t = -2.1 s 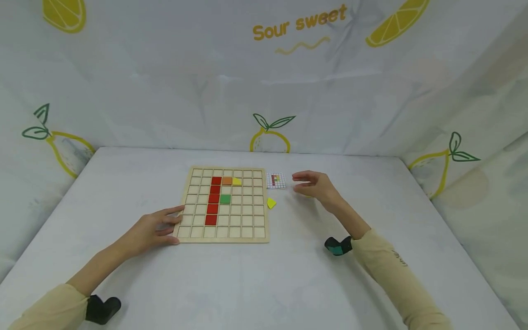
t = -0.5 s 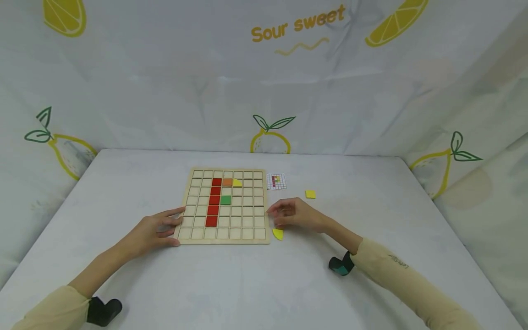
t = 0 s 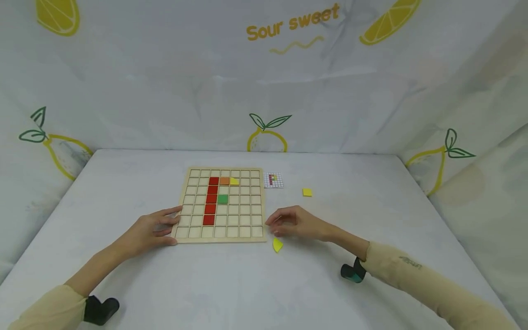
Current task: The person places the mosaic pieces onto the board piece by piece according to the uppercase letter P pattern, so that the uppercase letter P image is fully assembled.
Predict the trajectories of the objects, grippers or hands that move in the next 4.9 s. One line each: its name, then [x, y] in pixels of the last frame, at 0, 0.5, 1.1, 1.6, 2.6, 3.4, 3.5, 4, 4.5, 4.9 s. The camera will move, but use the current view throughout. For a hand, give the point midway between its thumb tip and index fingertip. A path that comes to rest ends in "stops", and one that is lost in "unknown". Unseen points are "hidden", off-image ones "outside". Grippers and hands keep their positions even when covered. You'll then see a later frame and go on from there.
yellow quarter-circle mosaic piece: [277, 245] [284, 273] [282, 277] [279, 279] [280, 256] [279, 252] [279, 250] [282, 229] [282, 204] [267, 194]
right hand: [276, 231] [288, 258] [286, 281] [285, 282] [285, 259] [284, 259] [285, 256] [287, 233] [287, 207] [270, 198]

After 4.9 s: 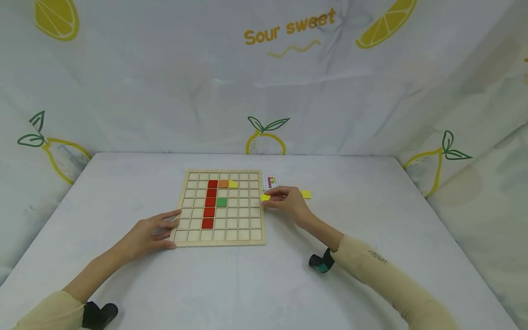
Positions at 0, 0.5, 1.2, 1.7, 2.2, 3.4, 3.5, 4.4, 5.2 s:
yellow quarter-circle mosaic piece: [266, 197] [242, 200] [235, 200] stops
right hand: [269, 201] [245, 204] [239, 202] [241, 201] [240, 201] [300, 190] [306, 190] [315, 193] [313, 191]

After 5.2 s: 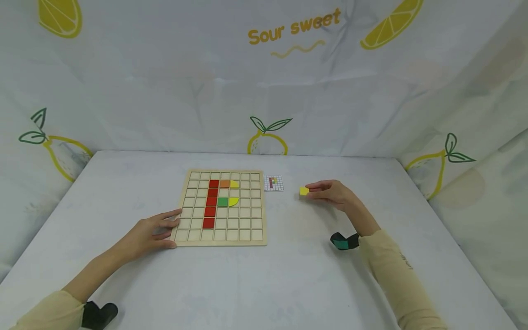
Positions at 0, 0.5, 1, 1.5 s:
yellow square mosaic piece: [304, 191] [289, 190] [268, 187] [250, 187]
right hand: [314, 192] [298, 191] [278, 188] [259, 187]

